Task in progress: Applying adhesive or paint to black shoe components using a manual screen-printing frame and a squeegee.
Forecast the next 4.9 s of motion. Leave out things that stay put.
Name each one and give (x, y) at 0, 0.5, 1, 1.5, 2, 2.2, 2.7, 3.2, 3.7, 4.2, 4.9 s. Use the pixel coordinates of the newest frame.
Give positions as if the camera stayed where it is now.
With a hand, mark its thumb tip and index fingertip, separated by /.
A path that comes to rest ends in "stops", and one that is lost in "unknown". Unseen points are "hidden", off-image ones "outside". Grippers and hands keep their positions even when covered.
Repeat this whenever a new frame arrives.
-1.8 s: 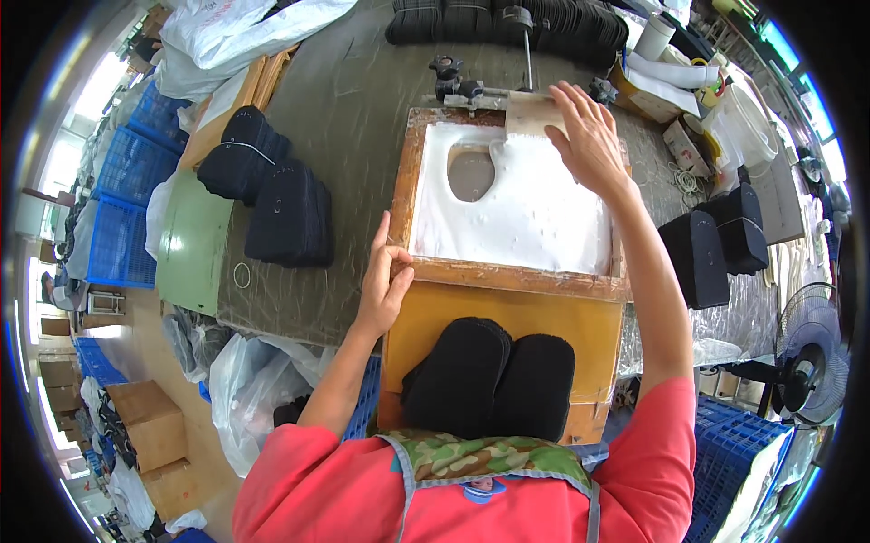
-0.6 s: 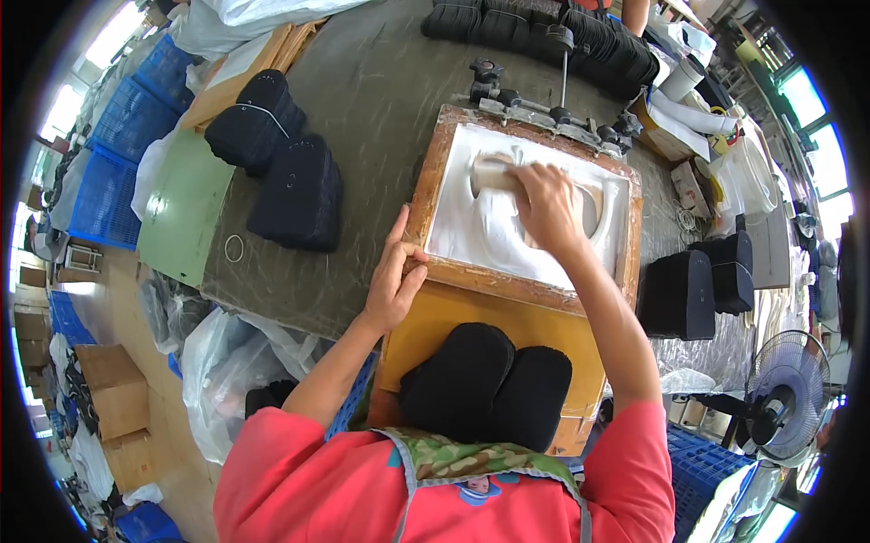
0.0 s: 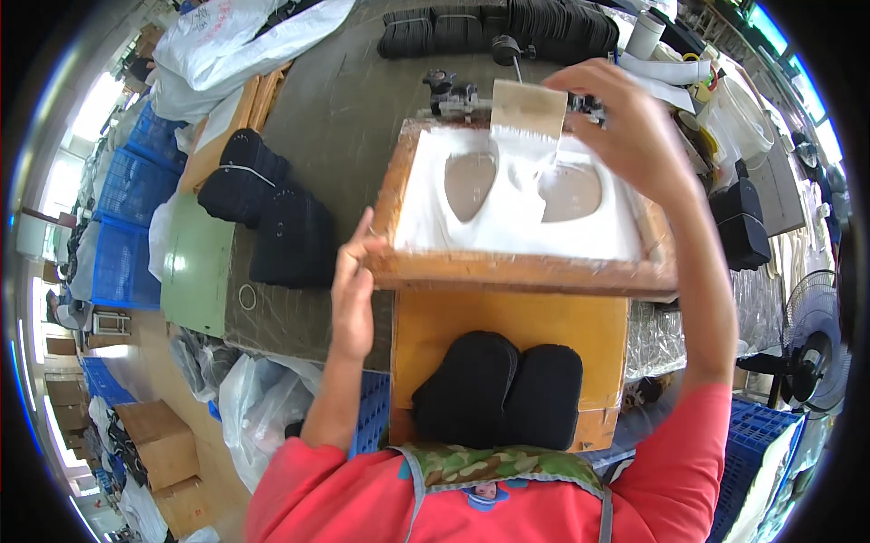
wooden screen-printing frame: (519, 204) (529, 168) stops
black fabric shoe piece: hidden (559, 241) (597, 262) (704, 256) (707, 249) (710, 248) (710, 268) stops
black fabric shoe piece: hidden (474, 237) (476, 234) (374, 262) (253, 249) (281, 238) (293, 235) (298, 246) (286, 238) stops
black fabric shoe piece: hidden hidden hidden hidden hidden hidden (547, 395) (540, 399) (562, 234) (550, 237) (550, 235)
left hand: (364, 271)/(382, 240) (362, 193)/(368, 177) (438, 202)/(442, 187) (331, 247)/(324, 228) (235, 238)/(238, 224) (260, 225)/(266, 215) (276, 224)/(268, 214) (310, 206)/(308, 186) (308, 202)/(302, 164) (465, 379)/(483, 341) (455, 352)/(475, 332)
right hand: (582, 116)/(562, 82) (577, 217)/(580, 200) (625, 249)/(625, 229) (717, 249)/(717, 228) (703, 279)/(728, 241) (699, 284)/(728, 241) (558, 391)/(561, 337) (559, 385)/(558, 361) (570, 190)/(572, 173) (533, 214)/(543, 190) (526, 254)/(549, 196)

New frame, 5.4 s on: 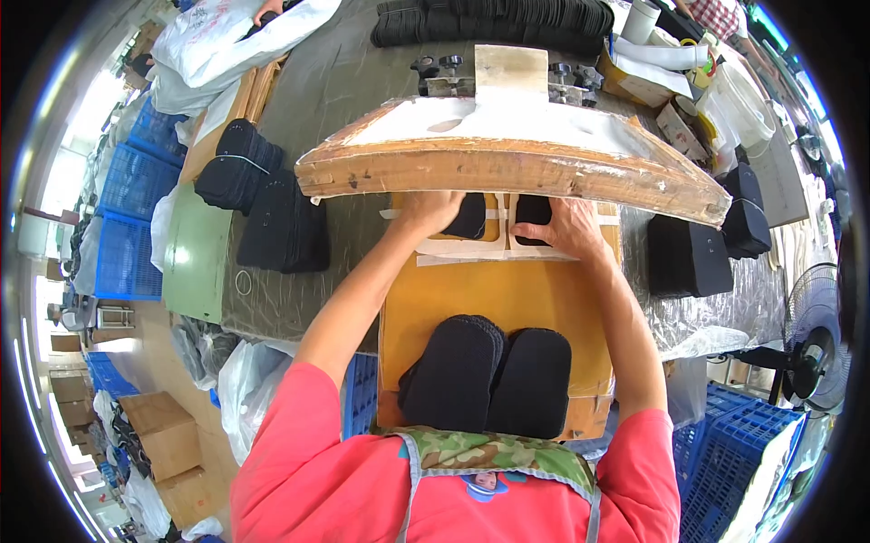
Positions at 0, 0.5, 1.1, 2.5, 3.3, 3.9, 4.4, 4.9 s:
wooden screen-printing frame: (511, 147) (511, 147) (511, 147) (479, 186) (484, 191) (506, 182) (520, 149) (518, 146)
wooden squeegee: (511, 73) (511, 73) (511, 73) (486, 204) (550, 181) (523, 79) stops
black fabric shoe piece: (540, 220) (540, 217) (546, 215) hidden hidden hidden (550, 224) (687, 260)
left hand: (463, 176)/(457, 164) (484, 188)/(474, 169) (473, 187)/(469, 179) (402, 265)/(408, 255) (398, 264)/(404, 257) (345, 253)/(370, 232) (299, 179)/(320, 149) (433, 197)/(436, 170)
right hand: (513, 230)/(539, 172) (515, 221)/(541, 173) (536, 202)/(552, 182) (507, 205)/(504, 199) (574, 193)/(564, 180) (620, 107)/(601, 68) (574, 192)/(576, 177) (702, 249)/(708, 225)

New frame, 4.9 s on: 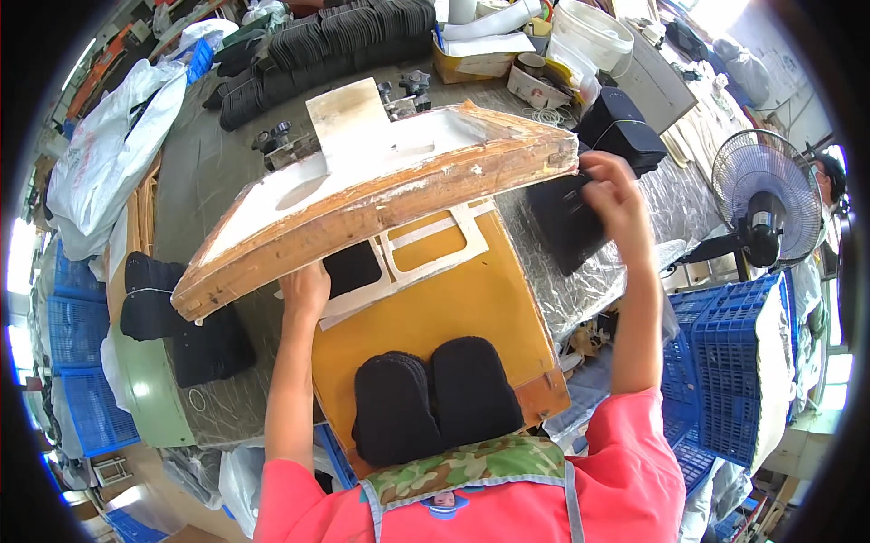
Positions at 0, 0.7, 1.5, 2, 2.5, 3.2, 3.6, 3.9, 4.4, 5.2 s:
black fabric shoe piece: (574, 210) (608, 179) (590, 194) stops
black fabric shoe piece: (349, 266) (151, 359) (190, 348) (198, 339) stops
black fabric shoe piece: hidden hidden hidden hidden (468, 390) (464, 298) (436, 232) (425, 239) stops
black fabric shoe piece: hidden hidden hidden hidden (414, 408) (414, 408) (398, 416) (396, 418) (345, 368) (360, 256)
left hand: (318, 258)/(311, 232) (146, 368)/(138, 352) (166, 367)/(179, 353) (170, 365)/(182, 352) (341, 405)/(329, 374) (389, 403)/(380, 375) (384, 408)/(373, 377) (381, 409)/(379, 395) (302, 337)/(298, 316) (364, 247)/(351, 218)
right hand: (587, 192)/(583, 166) (611, 161)/(610, 144) (319, 331)/(289, 292) (194, 303)/(189, 265) (483, 358)/(462, 300) (469, 245)/(469, 236) (430, 184)/(430, 167) (410, 212)/(408, 192) (398, 227)/(394, 198) (396, 228)/(397, 201)

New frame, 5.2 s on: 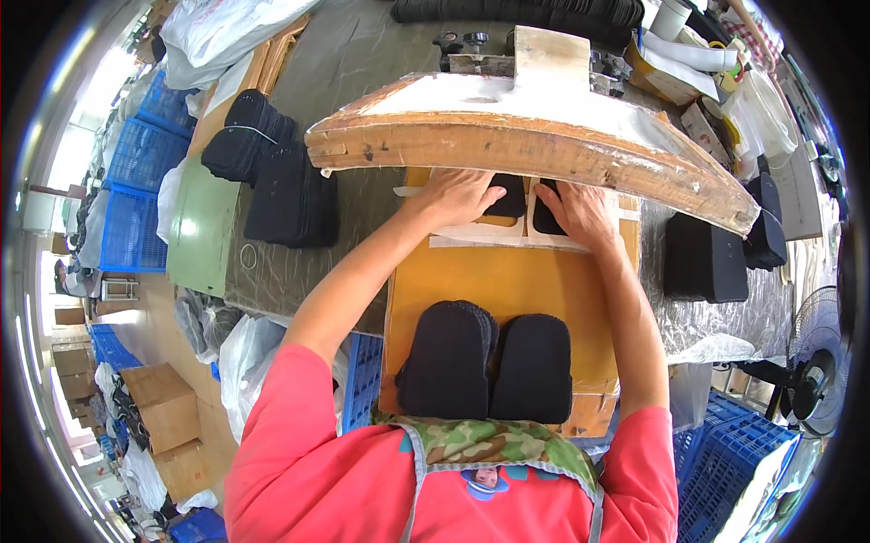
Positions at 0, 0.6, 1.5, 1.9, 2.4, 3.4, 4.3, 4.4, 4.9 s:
wooden screen-printing frame: (534, 133) (534, 133) (534, 133) (534, 133) (534, 133) (512, 176) (515, 176) (518, 176) (516, 168)
wooden squeegee: (551, 57) (551, 57) (551, 57) (551, 57) (551, 57) (561, 203) (480, 159) (501, 202) (538, 58)
left hand: (503, 189)/(501, 156) (516, 196)/(511, 157) (488, 172)/(484, 163) (489, 172)/(480, 164) (386, 146)/(391, 140) (410, 251)/(412, 250) (413, 251)/(414, 249) (412, 252)/(414, 248) (350, 225)/(376, 194)
right hand: (541, 188)/(552, 164) (540, 189)/(549, 165) (539, 208)/(564, 171) (546, 200)/(565, 180) (567, 199)/(579, 175) (591, 208)/(577, 199) (503, 166)/(492, 153) (528, 198)/(517, 188) (616, 132)/(599, 92)

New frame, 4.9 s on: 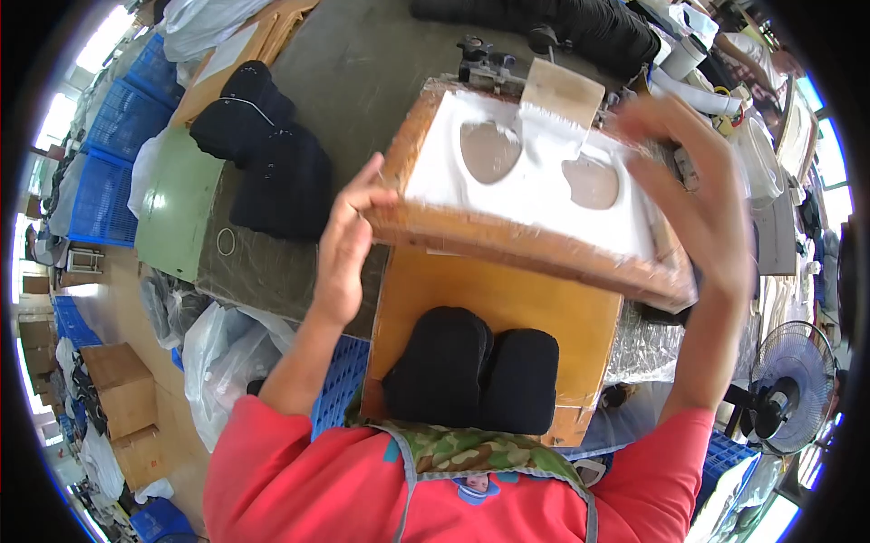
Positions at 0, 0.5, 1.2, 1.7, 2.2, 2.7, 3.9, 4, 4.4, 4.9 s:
wooden screen-printing frame: (533, 187) (548, 156) stops
black fabric shoe piece: hidden (565, 233) (708, 282) (707, 286) stops
black fabric shoe piece: (481, 209) (481, 209) (474, 206) (236, 179) (281, 179) stops
black fabric shoe piece: hidden hidden hidden hidden (521, 380) (568, 245) (551, 225) (551, 226) (551, 228) (560, 228)
black fabric shoe piece: hidden hidden hidden hidden hidden (438, 367) (473, 216) (472, 204) (481, 210) (490, 211)
left hand: (362, 225)/(388, 193) (377, 146)/(382, 136) (440, 173)/(440, 153) (210, 183)/(210, 163) (248, 172)/(258, 160) (413, 326)/(427, 299) (472, 158)/(469, 148) (480, 148)/(472, 139) (504, 193)/(495, 164) (491, 183)/(493, 167)
right hand: (643, 174)/(634, 135) (588, 213)/(597, 199) (724, 280)/(731, 262) (733, 278)/(743, 265) (542, 373)/(553, 319) (596, 214)/(601, 204) (523, 243)/(554, 177) (523, 242)/(555, 176) (529, 219)/(557, 179) (552, 206)/(571, 183)

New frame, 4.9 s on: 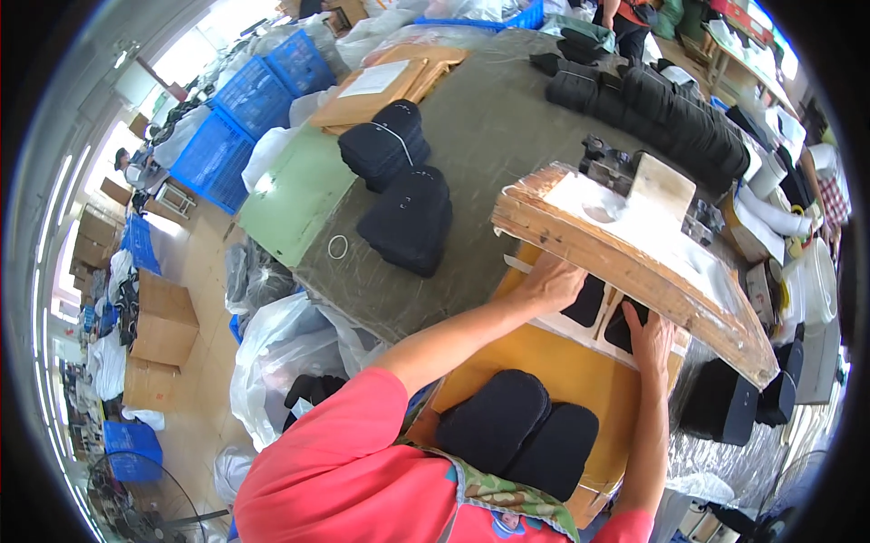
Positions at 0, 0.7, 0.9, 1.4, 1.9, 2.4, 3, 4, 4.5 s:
wooden screen-printing frame: (636, 261) (636, 261) (643, 259) (614, 290) (605, 283) (605, 287) (610, 291) (629, 258) (629, 258)
wooden squeegee: (661, 193) (661, 193) (661, 193) (661, 193) (593, 285) (631, 301) (643, 240) (659, 196) (659, 196)
black fabric shoe piece: (631, 327) (623, 327) (626, 327) hidden hidden hidden hidden (626, 331) (740, 398)
black fabric shoe piece: (576, 297) (566, 294) (564, 291) hidden hidden hidden hidden (562, 293) (557, 288)
left hand: (584, 273)/(589, 259) (563, 265)/(562, 255) (492, 194)/(494, 181) (487, 298)/(501, 298) (498, 310)/(498, 308) (497, 308)/(498, 308) (493, 305)/(495, 303) (543, 262)/(549, 240) (538, 257)/(543, 242)
right hand: (629, 306)/(650, 288) (622, 309)/(641, 292) (628, 314)/(647, 296) (647, 332)/(656, 295) (611, 291)/(611, 286) (657, 310)/(649, 297) (658, 260)/(660, 246) (652, 326)/(662, 314) (758, 390)/(767, 373)

